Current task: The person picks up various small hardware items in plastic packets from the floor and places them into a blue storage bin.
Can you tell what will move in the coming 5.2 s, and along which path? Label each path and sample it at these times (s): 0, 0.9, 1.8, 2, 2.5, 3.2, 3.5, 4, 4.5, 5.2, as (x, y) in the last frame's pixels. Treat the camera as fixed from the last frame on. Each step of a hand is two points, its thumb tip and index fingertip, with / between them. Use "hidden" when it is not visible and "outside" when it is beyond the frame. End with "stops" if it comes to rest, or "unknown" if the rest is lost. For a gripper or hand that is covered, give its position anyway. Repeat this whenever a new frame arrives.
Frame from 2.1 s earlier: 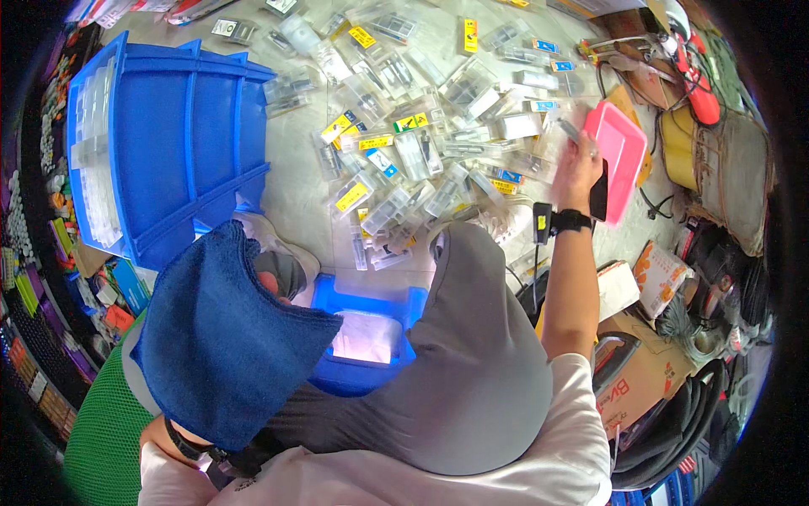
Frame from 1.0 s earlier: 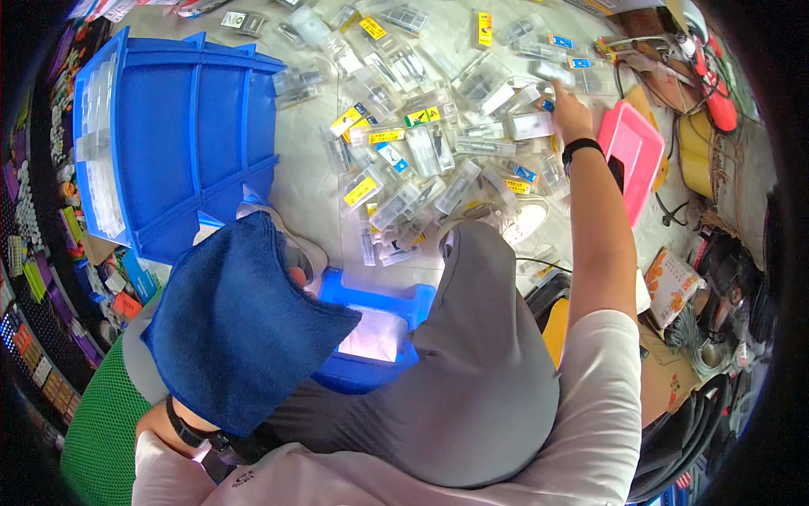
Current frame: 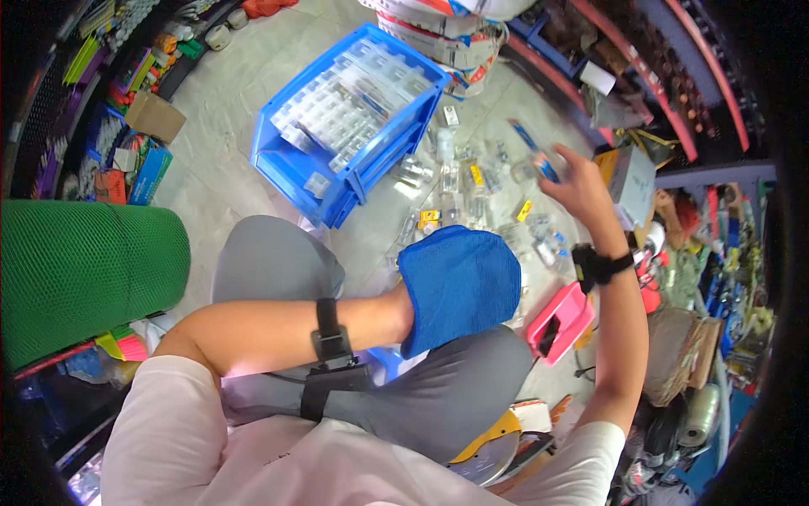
blue cleaning cloth: (460, 285) (496, 278) (466, 280) (466, 291) (448, 220) (446, 216) (450, 248) (440, 225) (452, 254) (432, 219)
clear plastic packet with blue label: (528, 143) (381, 107) (556, 394) (506, 444) (428, 244) (448, 229) (449, 226) (458, 223) (496, 227) (445, 232)
clear plastic packet with blue label: (544, 166) (397, 87) (415, 84) stops
left hand: (468, 304)/(472, 286) (513, 284)/(505, 282) (494, 308)/(492, 304) (493, 318)/(501, 304) (438, 183)/(465, 210) (426, 190)/(474, 211) (433, 206)/(478, 232) (434, 187)/(478, 202) (475, 228)/(503, 251) (421, 191)/(466, 218)
right hand: (547, 185)/(557, 151) (383, 128)/(390, 102) (604, 394)/(636, 345) (574, 440)/(596, 401) (443, 282)/(462, 258) (451, 273)/(465, 245) (447, 272)/(461, 247) (463, 264)/(482, 246) (488, 262)/(510, 244) (438, 278)/(457, 239)

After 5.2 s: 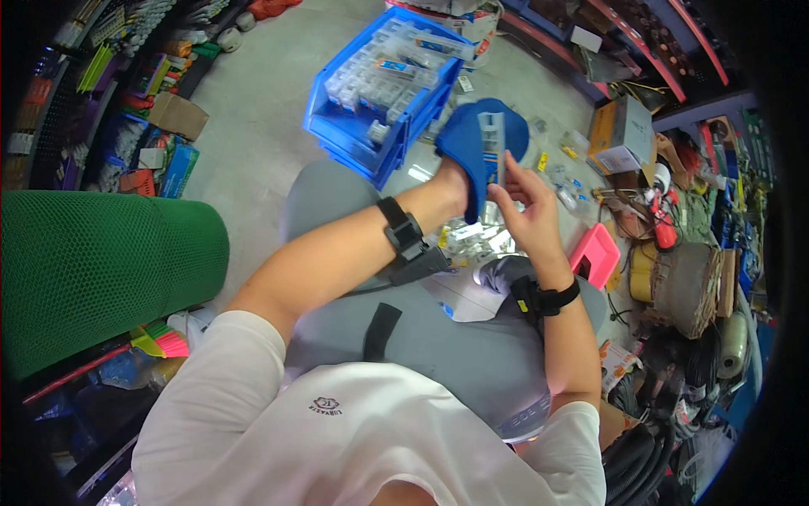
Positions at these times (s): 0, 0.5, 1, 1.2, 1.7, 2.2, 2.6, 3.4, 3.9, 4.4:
blue cleaning cloth: (478, 145) (436, 135) (463, 137) (477, 140) (463, 133) (475, 134) (466, 130) (488, 154) (499, 155) (537, 203)
clear plastic packet with blue label: (493, 149) (448, 135) (475, 149) (491, 150) (473, 150) (487, 145) (473, 149) (506, 148) (509, 177) (535, 226)
left hand: (466, 123)/(504, 142) (424, 109)/(464, 129) (447, 110)/(482, 130) (462, 111)/(496, 137) (451, 104)/(486, 129) (461, 108)/(495, 132) (451, 104)/(485, 127) (494, 139)/(512, 156) (511, 133)/(522, 146) (556, 182)/(567, 194)
right hand: (494, 188)/(503, 154) (464, 176)/(463, 147) (486, 193)/(488, 165) (503, 188)/(505, 160) (486, 192)/(491, 164) (493, 184)/(498, 154) (481, 189)/(484, 163) (504, 178)/(507, 159) (520, 185)/(522, 176) (566, 198)/(571, 194)

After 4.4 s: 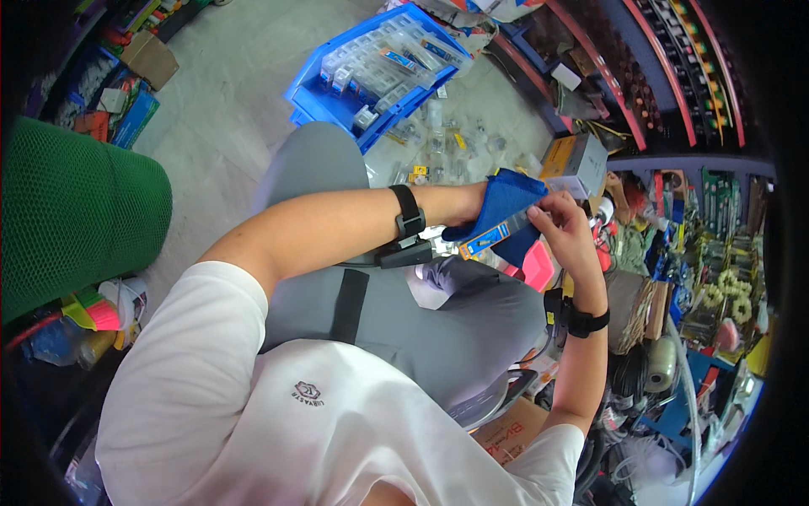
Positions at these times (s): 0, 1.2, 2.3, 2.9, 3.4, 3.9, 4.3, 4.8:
blue cleaning cloth: (506, 213) (497, 230) (497, 232) (490, 212) (478, 215) (484, 208) (478, 178) (469, 180)
clear plastic packet with blue label: (498, 233) (392, 86) (410, 61) stops
clear plastic packet with blue label: (406, 65) hidden (426, 71) (593, 217) (499, 217) (516, 189) (492, 205) (488, 187)
left hand: (527, 197)/(533, 210) (518, 220)/(513, 227) (504, 255)/(500, 247) (500, 242)/(495, 228) (500, 192)/(514, 209) (514, 183)/(532, 212) (485, 160)/(500, 184) (479, 165)/(497, 186)
right hand: (533, 213)/(536, 210) (391, 77)/(408, 69) (426, 86)/(440, 71) (621, 210)/(630, 180) (514, 202)/(533, 188) (504, 219)/(519, 206) (477, 237)/(497, 213) (473, 220)/(490, 195)

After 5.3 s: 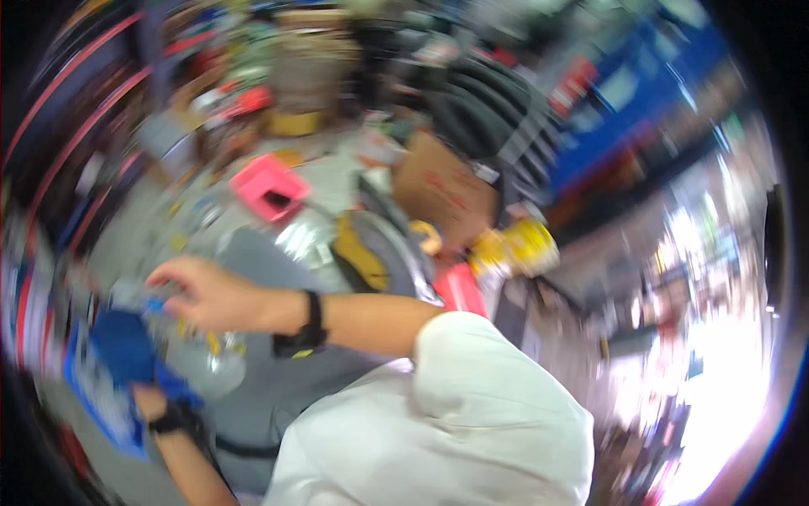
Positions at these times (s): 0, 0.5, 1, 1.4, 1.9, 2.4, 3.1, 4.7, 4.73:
blue cleaning cloth: hidden hidden hidden hidden (153, 326) (158, 329) (163, 295) (195, 289) (192, 293)
clear plastic packet with blue label: (142, 301) (169, 271) (138, 308) (141, 326) (140, 332) (146, 312) (76, 230) (105, 389) (105, 389)
right hand: (176, 310)/(159, 288) (181, 288)/(179, 259) (166, 327)/(151, 312) (163, 331)/(146, 320) (167, 332)/(150, 320) (159, 311)/(144, 296) (91, 207)/(82, 218) (85, 319)/(76, 308) (82, 321)/(73, 310)

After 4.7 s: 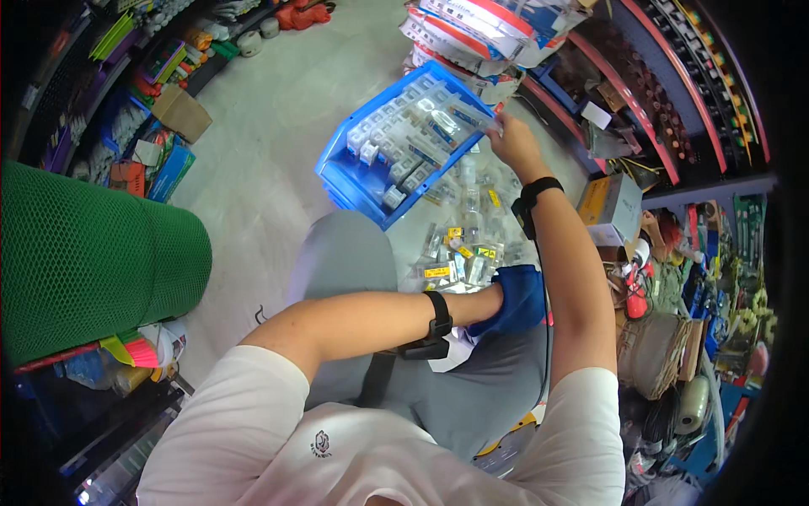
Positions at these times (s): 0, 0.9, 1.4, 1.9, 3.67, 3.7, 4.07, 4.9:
blue cleaning cloth: (514, 300) (516, 316) (506, 307) (519, 307) (502, 268) (502, 267) (498, 232) (523, 279)
clear plastic packet with blue label: (471, 120) (533, 320) (526, 307) (540, 304) (521, 266) (521, 266) (509, 278) (500, 319)
left hand: (535, 312)/(541, 309) (547, 285)/(565, 307) (544, 275)/(560, 290) (545, 305)/(554, 302) (516, 241)/(532, 264) (514, 238)/(531, 260) (499, 212)/(518, 230) (550, 292)/(553, 283)
right hand: (493, 131)/(502, 118) (551, 292)/(561, 282) (547, 277)/(556, 271) (569, 283)/(576, 272) (518, 310)/(529, 295) (518, 310)/(528, 296) (504, 319)/(512, 305) (535, 301)/(540, 294)

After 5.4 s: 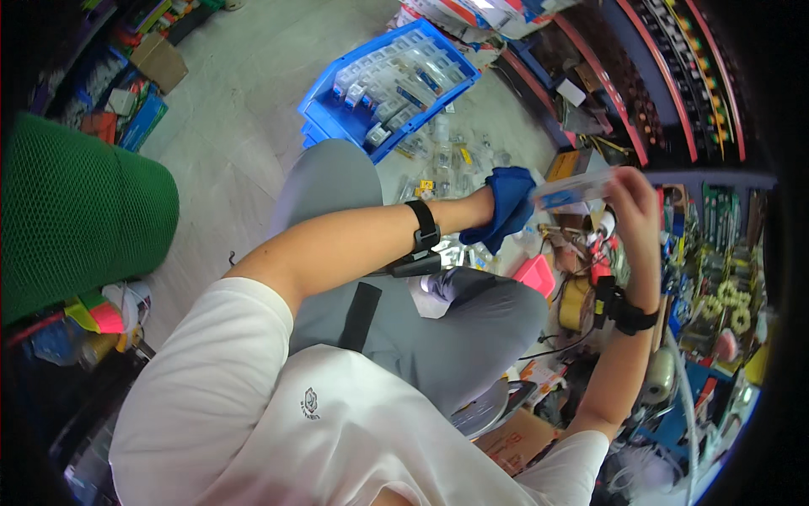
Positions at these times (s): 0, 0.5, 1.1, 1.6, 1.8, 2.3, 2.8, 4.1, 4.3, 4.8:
blue cleaning cloth: (506, 205) (497, 216) (510, 234) (503, 238) (500, 237) (503, 238) (501, 242) (454, 156) (451, 153) (471, 165)
clear plastic packet with blue label: (571, 191) (436, 69) (378, 89) (358, 91) (351, 98) (350, 99) (347, 97) hidden hidden hidden
left hand: (524, 229)/(515, 218) (499, 235)/(503, 227) (505, 240)/(512, 238) (496, 238)/(506, 238) (498, 236)/(508, 237) (502, 234)/(512, 234) (505, 232)/(516, 231) (494, 186)/(490, 146) (475, 175)/(482, 133) (469, 169)/(499, 144)
right hand: (608, 175)/(605, 173) (470, 56)/(470, 59) (367, 91)/(376, 86) (366, 95)/(358, 81) (364, 98)/(344, 92) (369, 92)/(352, 87) (361, 92)/(350, 84) (544, 314)/(545, 309) (485, 329)/(489, 326) (493, 246)/(502, 243)

